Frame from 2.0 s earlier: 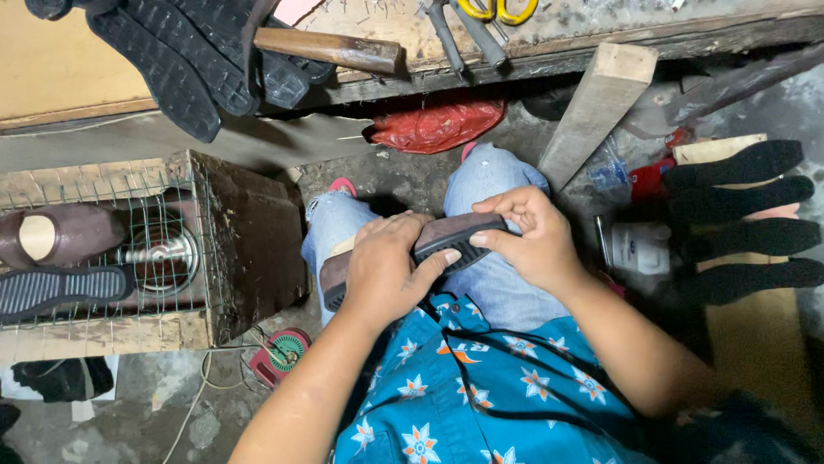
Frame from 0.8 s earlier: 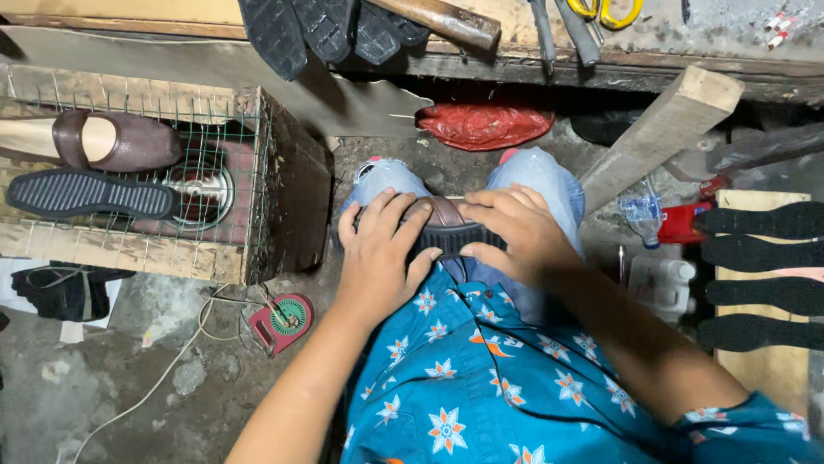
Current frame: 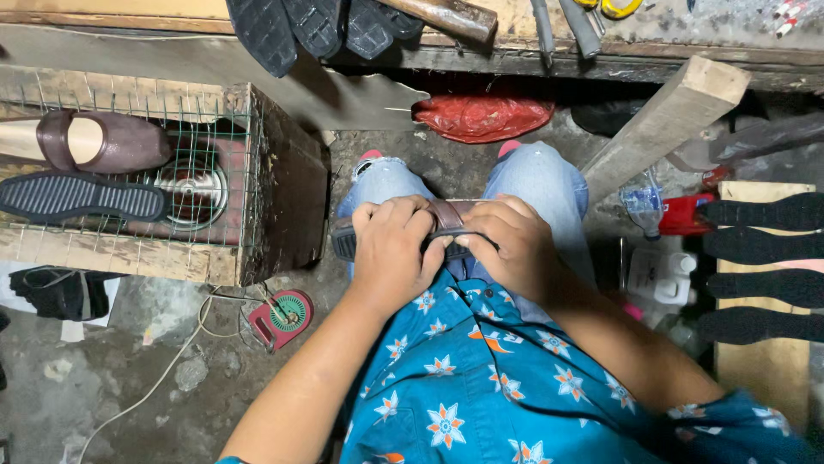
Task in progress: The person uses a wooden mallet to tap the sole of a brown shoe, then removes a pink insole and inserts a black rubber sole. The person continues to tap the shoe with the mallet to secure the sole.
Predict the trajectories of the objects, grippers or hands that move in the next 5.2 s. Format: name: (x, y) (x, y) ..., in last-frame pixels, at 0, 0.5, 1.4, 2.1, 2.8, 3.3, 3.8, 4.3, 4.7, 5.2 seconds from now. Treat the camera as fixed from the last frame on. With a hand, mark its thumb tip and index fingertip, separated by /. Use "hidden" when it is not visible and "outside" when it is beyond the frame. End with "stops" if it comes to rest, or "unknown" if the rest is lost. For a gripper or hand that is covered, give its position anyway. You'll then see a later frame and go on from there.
left hand: (446, 243)/(432, 223) (439, 263)/(434, 219) (436, 240)/(429, 221) (443, 233)/(434, 212) (444, 246)/(446, 212) (448, 250)/(446, 212) (458, 245)/(443, 221) (460, 237)/(443, 214) (456, 246)/(440, 217) (427, 253)/(417, 204)
right hand: (464, 240)/(471, 227) (457, 263)/(451, 222) (457, 239)/(452, 227) (466, 242)/(467, 203) (478, 248)/(484, 212) (482, 251)/(488, 230) (483, 249)/(493, 222) (477, 241)/(486, 212) (504, 255)/(505, 215) (504, 248)/(503, 218)

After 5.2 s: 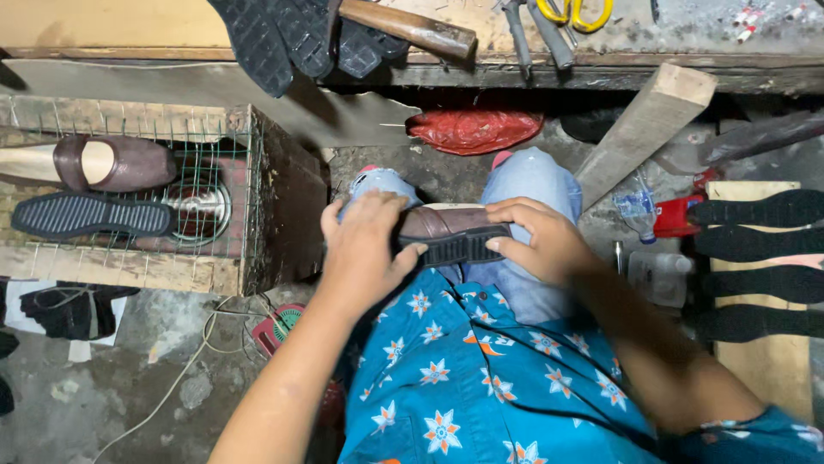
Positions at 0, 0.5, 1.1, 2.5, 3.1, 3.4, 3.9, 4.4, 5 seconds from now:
brown shoe with black sole on a last: (427, 232) (403, 236) (408, 234) (445, 215) (497, 174) (518, 158) (541, 140) (490, 184) (467, 209)
left hand: (419, 254)/(407, 208) (386, 257)/(377, 238) (396, 237)/(386, 228) (453, 246)/(435, 174) (505, 193)/(482, 116) (536, 163)/(494, 90) (547, 143)/(516, 81) (487, 202)/(473, 131) (451, 226)/(441, 174)
right hand: (494, 248)/(491, 219) (420, 261)/(422, 238) (419, 244)/(428, 229) (453, 240)/(443, 186) (501, 177)/(501, 123) (541, 138)/(537, 97) (568, 125)/(566, 107) (502, 189)/(501, 156) (467, 211)/(476, 187)

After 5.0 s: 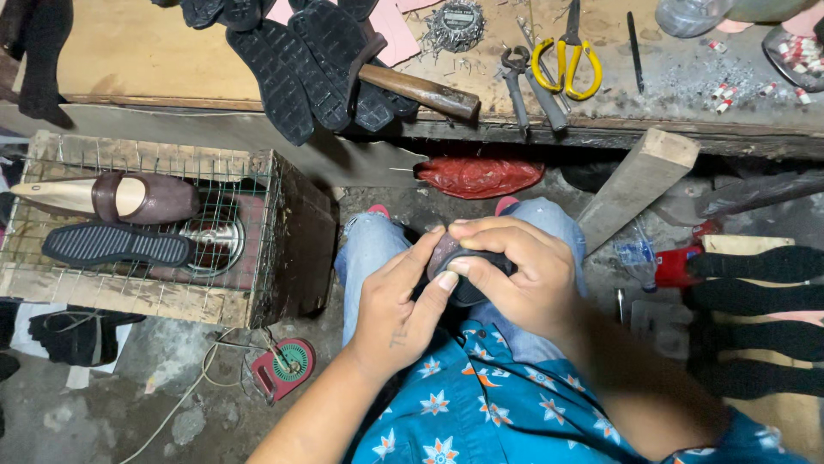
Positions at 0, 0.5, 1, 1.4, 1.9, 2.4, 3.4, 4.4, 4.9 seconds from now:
brown shoe with black sole on a last: (463, 263) (419, 278) (423, 289) (425, 288) (430, 297) (425, 299) (426, 298) (430, 295) (426, 290)
left hand: (449, 278)/(441, 230) (417, 293)/(404, 248) (407, 295)/(404, 269) (398, 297)/(397, 257) (418, 319)/(421, 281) (381, 323)/(380, 295) (358, 316)/(365, 308) (370, 299)/(364, 307) (374, 290)/(378, 281)
right hand: (464, 264)/(472, 244) (431, 285)/(437, 273) (423, 294)/(430, 283) (415, 304)/(410, 273) (424, 308)/(431, 292) (415, 317)/(402, 288) (371, 322)/(377, 306) (392, 313)/(398, 295) (407, 309)/(406, 289)

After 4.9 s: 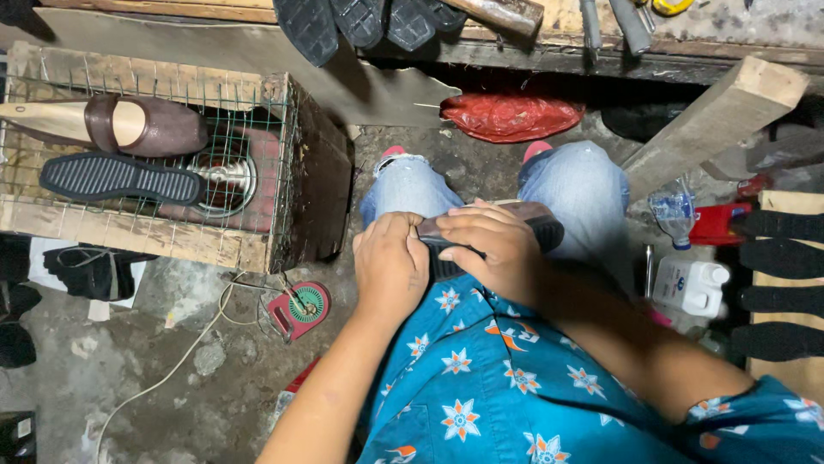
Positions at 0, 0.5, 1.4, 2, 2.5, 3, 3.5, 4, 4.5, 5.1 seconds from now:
brown shoe with black sole on a last: (470, 237) (468, 235) (466, 238) (454, 251) (453, 242) (448, 222) (429, 238) (435, 208) (475, 238) (486, 206)
left hand: (413, 234)/(417, 225) (429, 232)/(417, 229) (431, 231)/(416, 227) (422, 279)/(398, 244) (403, 256)/(396, 233) (369, 198)/(379, 205) (353, 174)/(361, 178) (390, 223)/(393, 189) (409, 205)/(430, 189) (443, 245)/(430, 195)
right hand: (448, 257)/(448, 236) (442, 238)/(449, 221) (460, 252)/(455, 207) (481, 283)/(471, 208) (479, 267)/(473, 204) (503, 259)/(490, 180) (472, 276)/(456, 218) (474, 297)/(468, 217) (476, 270)/(481, 199) (456, 234)/(450, 213)

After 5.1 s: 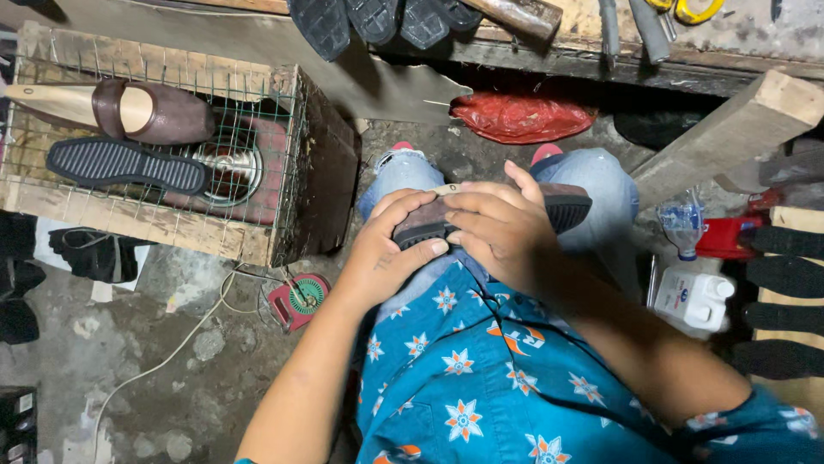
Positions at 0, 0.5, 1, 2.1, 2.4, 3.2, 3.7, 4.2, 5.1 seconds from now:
brown shoe with black sole on a last: (489, 214) (477, 206) (492, 204) (494, 191) (496, 191) (498, 188) (499, 193) (475, 229) (451, 232)
hammer with wooden handle: (497, 6) (497, 6) outside (568, 246) (518, 233) (561, 231) (614, 224) (608, 258) (515, 194)
left hand: (444, 251)/(433, 200) (439, 230)/(428, 194) (440, 225)/(431, 192) (440, 192)/(439, 178) (443, 179)/(444, 174) (445, 172)/(446, 173) (443, 191)/(433, 162) (428, 209)/(435, 169) (445, 190)/(437, 176)
right hand: (458, 240)/(452, 219) (454, 221)/(455, 188) (476, 63)/outside (562, 271)/(570, 253) (533, 262)/(536, 229) (558, 259)/(577, 244) (594, 261)/(604, 261) (582, 249)/(559, 238) (464, 209)/(493, 195)

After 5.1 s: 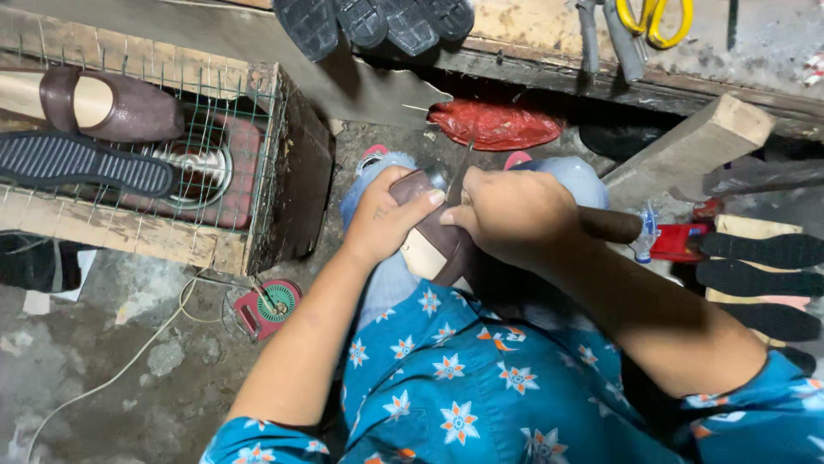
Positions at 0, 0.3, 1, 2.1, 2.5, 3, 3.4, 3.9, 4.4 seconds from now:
brown shoe with black sole on a last: (440, 242) (449, 260) (453, 244) (445, 254) (440, 266) (425, 258) (389, 299) (400, 204) (401, 184)
hammer with wooden handle: (521, 213) (532, 219) (519, 172) (500, 165) (528, 230) (523, 261) (513, 344) (500, 267) (490, 280)
left hand: (436, 201)/(426, 186) (432, 205)/(432, 201) (436, 187)/(427, 198) (426, 190)/(425, 213) (448, 273)/(418, 213) (445, 289)/(423, 239) (354, 280)/(401, 277) (362, 192)/(389, 216) (367, 193)/(365, 208)
right hand: (456, 221)/(484, 207) (496, 218)/(505, 240) (480, 191)/(489, 205) (467, 164)/(479, 184) (489, 225)/(499, 224) (495, 271)/(519, 272) (468, 384)/(496, 361) (455, 289)/(476, 285) (440, 295)/(469, 293)

